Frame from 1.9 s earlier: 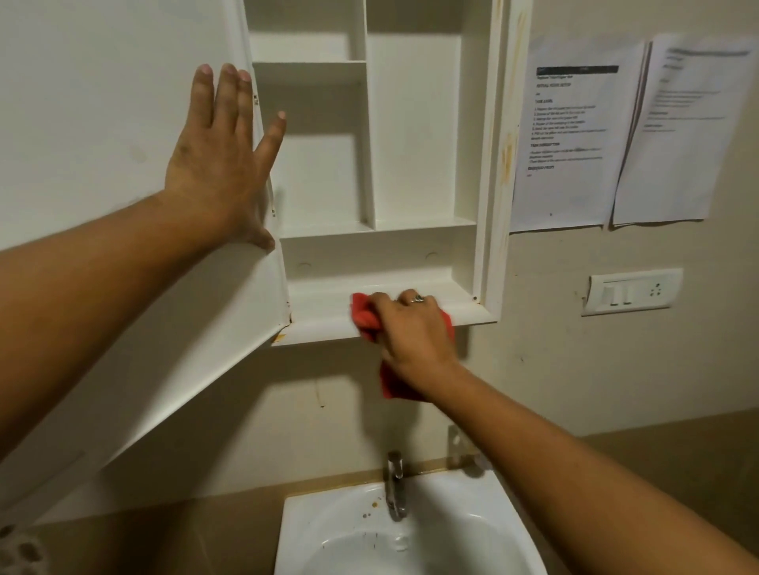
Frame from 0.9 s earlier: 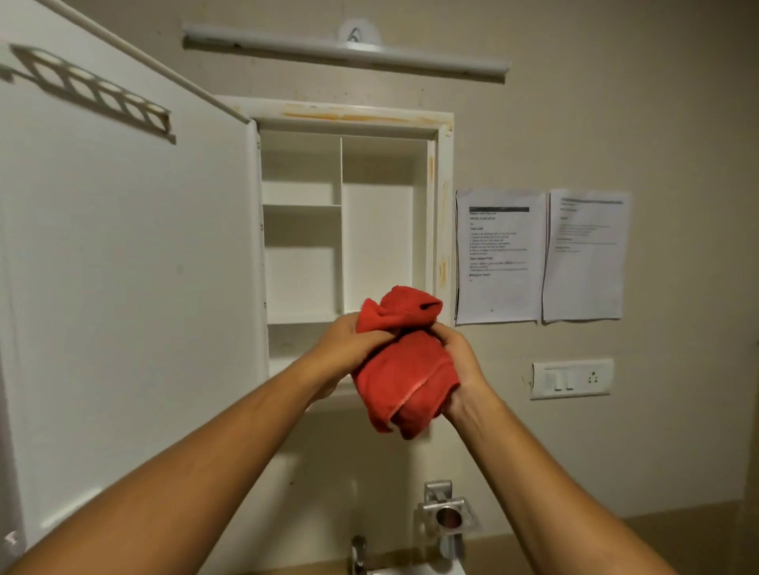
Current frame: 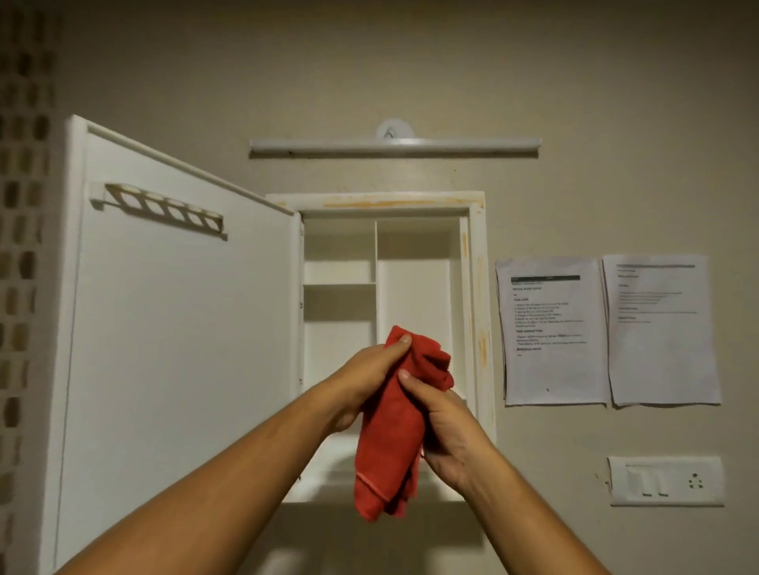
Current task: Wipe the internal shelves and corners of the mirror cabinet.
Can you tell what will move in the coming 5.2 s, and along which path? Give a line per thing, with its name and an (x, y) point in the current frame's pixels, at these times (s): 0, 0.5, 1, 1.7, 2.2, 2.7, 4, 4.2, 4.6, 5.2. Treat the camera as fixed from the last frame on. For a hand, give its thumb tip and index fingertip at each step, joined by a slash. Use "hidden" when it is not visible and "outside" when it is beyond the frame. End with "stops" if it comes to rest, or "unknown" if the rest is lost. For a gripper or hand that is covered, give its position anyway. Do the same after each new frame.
red cloth: (395, 421) (436, 254) (369, 240) (394, 249) (358, 243) (433, 261) (443, 272) (449, 286) (451, 315) (466, 272)
left hand: (411, 333)/(430, 356) (357, 177)/(350, 183) (353, 152)/(338, 179) (357, 149)/(342, 168) (366, 153)/(353, 165) (374, 152)/(355, 169) (428, 174)/(409, 158) (427, 176)/(410, 158) (426, 224)/(412, 165) (403, 321)/(404, 257)
right hand: (397, 370)/(398, 361) (440, 262)/(450, 203) (356, 239)/(350, 223) (378, 242)/(376, 219) (360, 250)/(352, 218) (436, 246)/(434, 210) (450, 245)/(455, 219) (452, 252)/(457, 217) (454, 292)/(460, 249) (464, 272)/(463, 259)

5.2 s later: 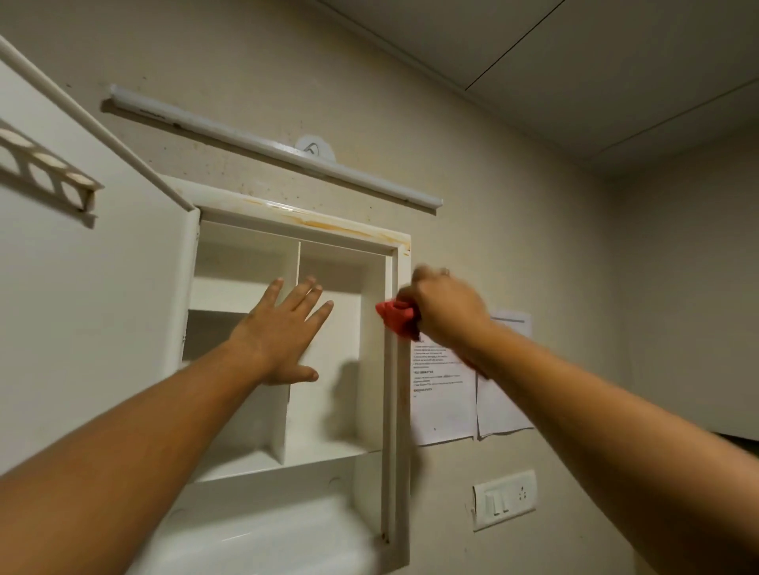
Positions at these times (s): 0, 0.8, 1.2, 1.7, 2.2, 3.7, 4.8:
red cloth: (401, 318) (428, 283) (432, 401) (428, 335) (429, 512) outside (361, 422)
left hand: (323, 368)/(329, 293) (331, 369)/(324, 292) (332, 365)/(320, 295) (325, 412)/(316, 341) (326, 425)/(311, 359) (288, 430)/(310, 373) (258, 373)/(279, 312)
right hand: (400, 318)/(398, 303) (390, 324)/(386, 309) (385, 463)/(386, 449) (394, 372)/(389, 363) (396, 559)/(387, 540) (367, 568)/(345, 543) (310, 418)/(315, 431)

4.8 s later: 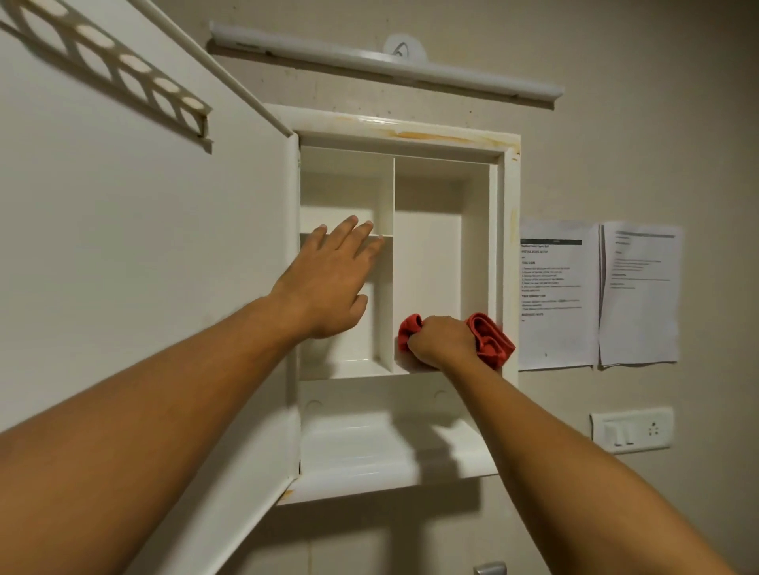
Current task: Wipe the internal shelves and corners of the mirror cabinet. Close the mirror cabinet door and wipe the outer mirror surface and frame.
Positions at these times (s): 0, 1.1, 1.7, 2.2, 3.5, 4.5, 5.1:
red cloth: (465, 341) (442, 206) (438, 361) (729, 381) (321, 386) (261, 379) (246, 370)
mirrored cabinet door: (148, 279) (148, 279) (133, 332) (384, 342) (168, 318) stops
left hand: (364, 289)/(378, 231) (356, 178)/(376, 130) outside (487, 345)/(456, 246) (247, 316)/(274, 255) (142, 288)/(224, 269) (146, 286)/(225, 269)
right hand: (414, 336)/(420, 347) (442, 166)/(439, 152) (421, 261)/(425, 191) (690, 279)/(707, 167) (329, 321)/(340, 304) (265, 328)/(265, 320) (243, 340)/(248, 321)

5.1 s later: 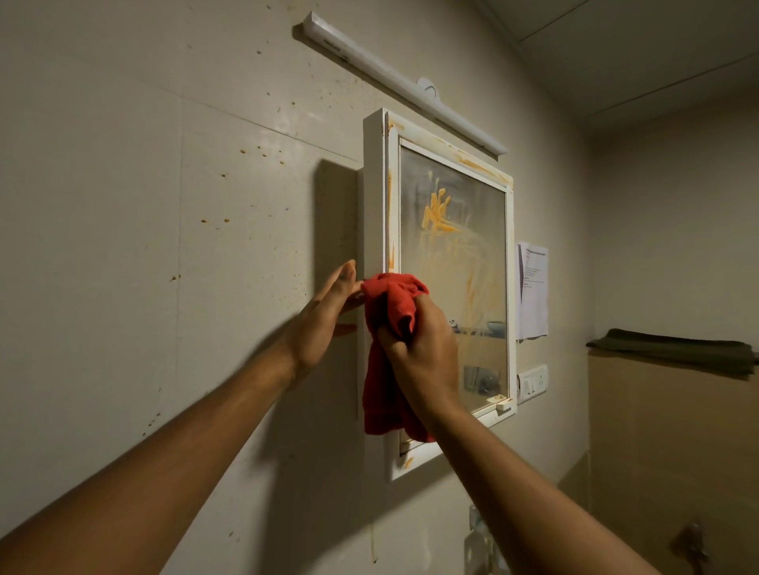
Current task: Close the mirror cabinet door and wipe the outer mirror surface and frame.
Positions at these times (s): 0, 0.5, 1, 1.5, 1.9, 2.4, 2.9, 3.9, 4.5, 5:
red cloth: (391, 350) (389, 215) (389, 340) (390, 474) (388, 365) (394, 372) (385, 398) (388, 212) (425, 182) (441, 145)
left hand: (349, 266)/(356, 257) (307, 168)/(319, 176) (313, 222)/(326, 225) (327, 301)/(339, 297) (319, 320)/(333, 315) (316, 324)/(328, 315) (328, 286)/(335, 280) (339, 80)/(343, 91) (368, 50)/(379, 87) (363, 52)/(373, 83)
right hand: (380, 324)/(391, 304) (383, 179)/(393, 151) (380, 303)/(381, 279) (380, 434)/(380, 422) (378, 342)/(386, 320) (379, 336)/(401, 306) (374, 359)/(385, 346) (380, 152)/(389, 141) (441, 135)/(443, 126) (400, 135)/(404, 113)

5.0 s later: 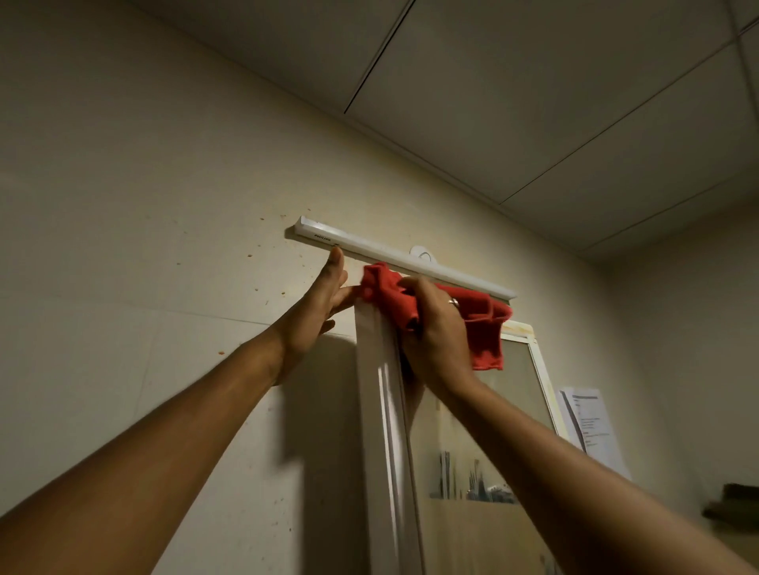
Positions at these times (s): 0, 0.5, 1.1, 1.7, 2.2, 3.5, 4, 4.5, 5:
red cloth: (439, 314) (455, 342) (451, 327) (439, 338) (420, 316) (502, 327) (454, 323) (437, 323) (514, 339)
left hand: (336, 247)/(358, 265) (346, 257)/(370, 274) (342, 266)/(360, 263) (352, 250)/(370, 274) (351, 255)/(362, 259) (420, 237)/(401, 252) (428, 243)/(408, 255) (437, 243)/(411, 250) (502, 333)/(441, 322)
right hand: (393, 310)/(393, 289) (440, 326)/(444, 309) (370, 318)/(378, 299) (401, 288)/(412, 281) (411, 291)/(397, 279) (489, 305)/(484, 316) (445, 296)/(447, 305) (433, 293)/(436, 303) (524, 323)/(517, 326)

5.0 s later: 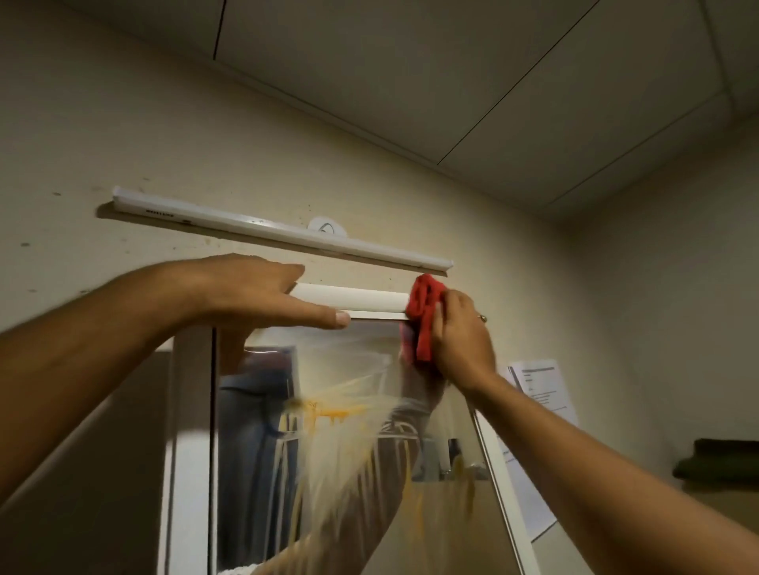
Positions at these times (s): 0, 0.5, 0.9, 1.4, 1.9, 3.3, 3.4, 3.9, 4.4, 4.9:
red cloth: (427, 318) (405, 335) (428, 322) (445, 357) (452, 326) (448, 363) (452, 347) (438, 324) (486, 436) (519, 529)
left hand: (355, 317)/(307, 309) (334, 343)/(320, 304) (368, 368)/(341, 318) (389, 369)/(358, 310) (422, 362)/(388, 298) (417, 364)/(396, 295) (417, 363)/(396, 295) (422, 364)/(397, 298) (416, 362)/(392, 295) (431, 393)/(420, 313)
right hand: (435, 298)/(432, 301) (383, 336)/(380, 316) (424, 299)/(423, 293) (461, 324)/(456, 337) (449, 300)/(446, 297) (460, 338)/(449, 331) (457, 321)/(445, 311) (443, 304)/(434, 292) (485, 399)/(484, 404) (500, 455)/(501, 460)

